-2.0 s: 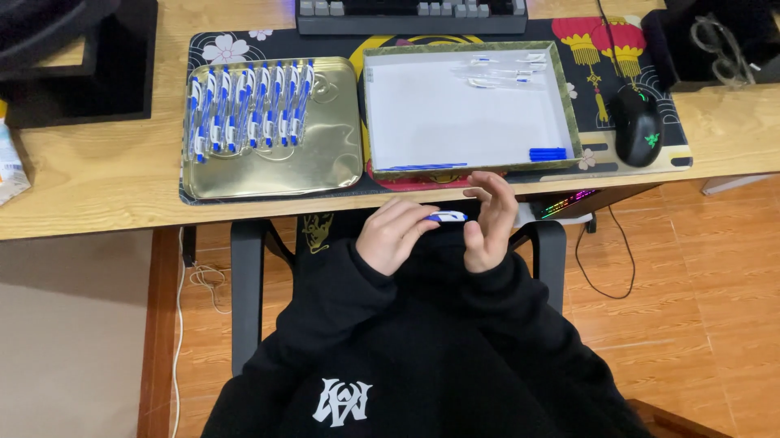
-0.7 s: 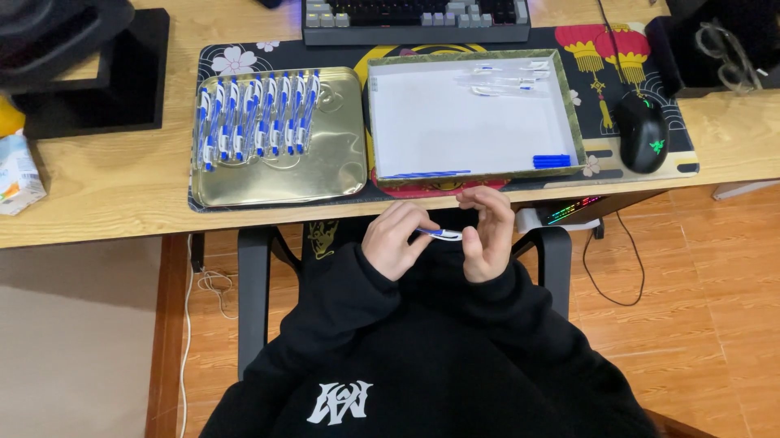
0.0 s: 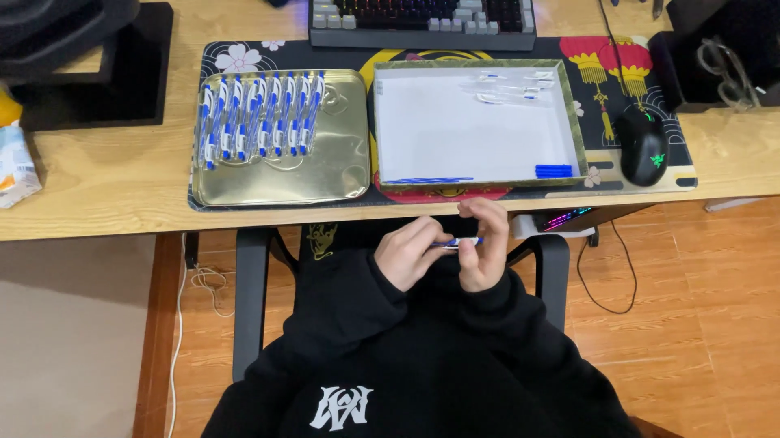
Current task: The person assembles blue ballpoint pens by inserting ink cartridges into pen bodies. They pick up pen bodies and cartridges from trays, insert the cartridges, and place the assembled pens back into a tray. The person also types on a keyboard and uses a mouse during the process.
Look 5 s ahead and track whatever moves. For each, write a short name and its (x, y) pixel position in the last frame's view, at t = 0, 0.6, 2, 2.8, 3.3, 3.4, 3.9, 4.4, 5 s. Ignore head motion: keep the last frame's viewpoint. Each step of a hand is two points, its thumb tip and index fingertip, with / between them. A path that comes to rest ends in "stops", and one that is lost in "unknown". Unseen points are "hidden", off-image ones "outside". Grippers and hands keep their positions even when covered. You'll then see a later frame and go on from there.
blue and white ballpoint pen: (444, 245) (446, 241) (337, 128) (328, 113) (323, 111) (323, 111) (319, 120) stops
left hand: (450, 246)/(444, 240) (449, 242)/(449, 235) (326, 145)/(328, 134) (333, 141)/(323, 139) (336, 141)/(321, 138) (338, 142)/(321, 135) (352, 150)/(341, 142) (370, 168)/(363, 156) (379, 194)/(382, 180)
right hand: (464, 238)/(471, 207) (491, 238)/(493, 209) (504, 218)/(515, 198) (500, 218)/(511, 198) (525, 160)/(524, 156) (529, 152)/(531, 146) (529, 176)/(535, 168) (520, 135)/(523, 124) (511, 107)/(521, 99)

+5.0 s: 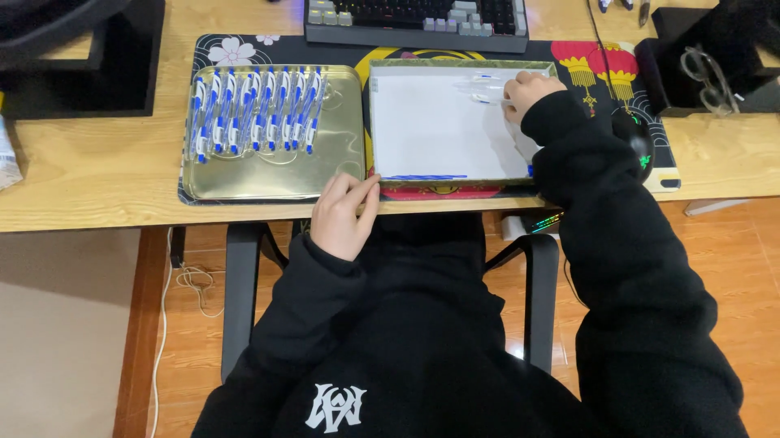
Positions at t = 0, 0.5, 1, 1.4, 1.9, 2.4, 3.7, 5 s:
clear pen body with white clip: (497, 100) (451, 122) (383, 208) (378, 196) (401, 204) (393, 198) (384, 189) (386, 196)
left hand: (375, 189)/(378, 175) (393, 196)/(394, 179) (386, 202)/(387, 197) (394, 199)/(386, 190) (408, 211)/(405, 204) (401, 207)/(401, 201) (388, 194)/(388, 178) (393, 197)/(395, 183)
right hand: (504, 107)/(513, 99) (458, 143)/(459, 128) (444, 149)/(443, 142) (443, 142)/(439, 137) (385, 114)/(381, 90) (382, 109)/(381, 90) (403, 173)/(401, 170) (408, 185)/(405, 169)

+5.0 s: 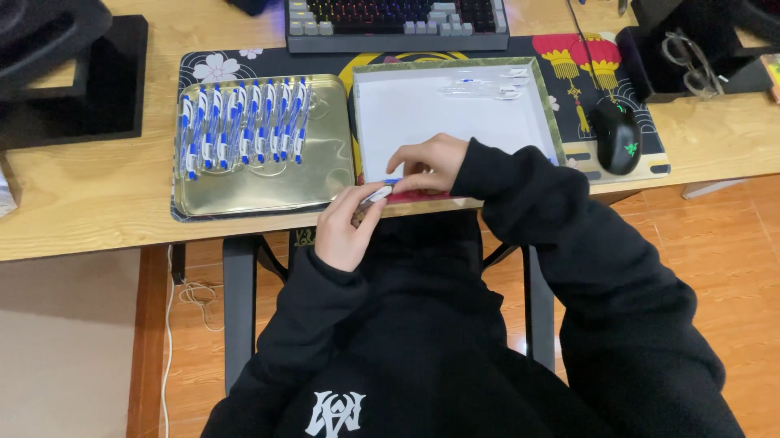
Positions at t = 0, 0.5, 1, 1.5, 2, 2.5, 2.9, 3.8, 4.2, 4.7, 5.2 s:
clear pen body with white clip: (370, 200) (371, 198) (372, 197) (370, 198) (367, 199) (366, 200) (360, 196) (356, 207) (360, 208) stops
thin blue ink cartridge: hidden hidden hidden hidden (413, 180) (413, 180) (404, 146) (414, 173) (410, 182) (393, 185) hidden
left hand: (382, 199)/(383, 185) (380, 199)/(382, 182) (381, 199)/(384, 182) (381, 199)/(382, 184) (379, 200)/(380, 184) (378, 199)/(379, 184) (371, 196)/(371, 175) (379, 199)/(376, 193) (386, 201)/(382, 192) (383, 199)/(378, 191) (387, 201)/(376, 182)
right hand: (397, 187)/(394, 170) (510, 171)/(514, 157) (510, 165)/(515, 157) (481, 125)/(482, 110) (410, 181)/(410, 173) (412, 180)/(414, 174) (414, 154)/(414, 147) (417, 168)/(411, 165) (412, 180)/(405, 175) (411, 182)/(395, 169) (513, 146)/(519, 142)

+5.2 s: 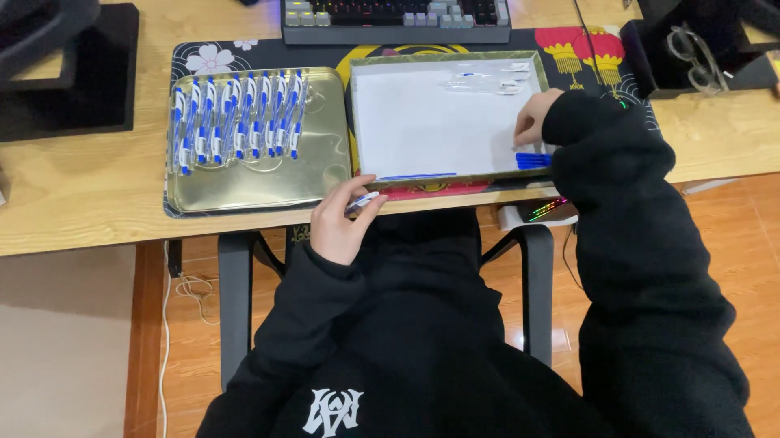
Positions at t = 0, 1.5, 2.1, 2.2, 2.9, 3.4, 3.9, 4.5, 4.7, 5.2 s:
clear pen body with white clip: (360, 203) (398, 224) (404, 224) (404, 226) (400, 228) (397, 224) (392, 226) (409, 216) stops
short blue pen plunger: (531, 156) (459, 207) (444, 216) (443, 214) (434, 217) (422, 214) hidden hidden hidden hidden
left hand: (384, 198)/(373, 178) (421, 220)/(422, 209) (425, 224)/(427, 212) (425, 225)/(427, 213) (422, 225)/(423, 214) (420, 223)/(417, 211) (418, 225)/(412, 201) (415, 223)/(414, 208) (408, 219)/(406, 208) (414, 219)/(413, 205)
right hand: (513, 141)/(518, 138) (460, 205)/(466, 194) (447, 216)/(450, 204) (449, 215)/(452, 203) (443, 215)/(444, 203) (429, 216)/(433, 211) (420, 231)/(413, 218) (435, 219)/(434, 205) (459, 202)/(450, 188) (477, 227)/(503, 161)

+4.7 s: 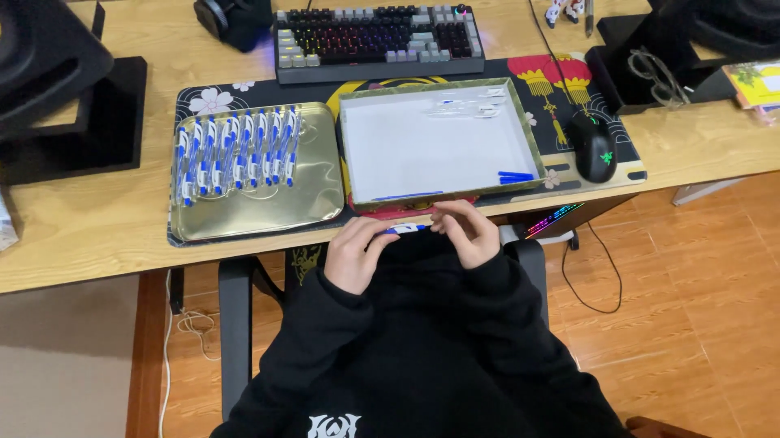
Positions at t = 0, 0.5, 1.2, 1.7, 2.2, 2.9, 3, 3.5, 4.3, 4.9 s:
clear pen body with white clip: (397, 230) (395, 230) (400, 233) (410, 241) (417, 252) (414, 243) (417, 254) (420, 251) (413, 248) (410, 252)
left hand: (397, 235)/(395, 225) (402, 234)/(400, 221) (406, 237)/(402, 228) (416, 246)/(412, 239) (421, 250)/(419, 243) (418, 248)/(416, 238) (421, 252)/(421, 245) (421, 253)/(423, 245) (418, 250)/(419, 238) (414, 250)/(416, 236)
right hand: (445, 217)/(436, 204) (461, 237)/(481, 176) (454, 235)/(466, 190) (435, 242)/(435, 204) (425, 244)/(428, 209) (438, 235)/(431, 212) (420, 245)/(417, 215) (410, 248)/(411, 215) (437, 225)/(424, 227) (437, 242)/(422, 248)

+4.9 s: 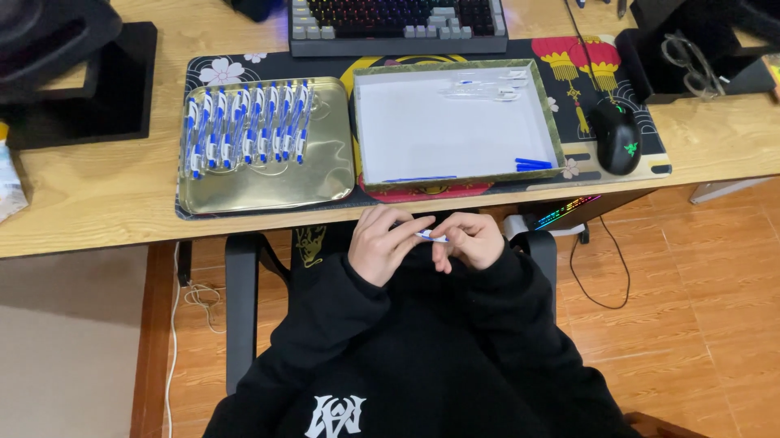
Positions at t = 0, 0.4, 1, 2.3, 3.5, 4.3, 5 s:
clear pen body with white clip: (422, 237) (429, 230) (400, 220) (314, 92) hidden hidden (313, 107)
clear pen body with white clip: (485, 94) (485, 94) (485, 94) (485, 94) (485, 94) (481, 92) (312, 110)
left hand: (426, 235)/(429, 220) (427, 232)/(431, 222) (410, 223)/(409, 208) (325, 112)/(329, 110) (322, 106)/(316, 109) (344, 100)/(343, 87) (322, 143)/(324, 132)
right hand: (449, 228)/(433, 233) (466, 211)/(441, 223) (463, 215)/(439, 205) (462, 212)/(443, 203) (485, 136)/(478, 131) (479, 110)/(489, 91) (420, 132)/(415, 122)

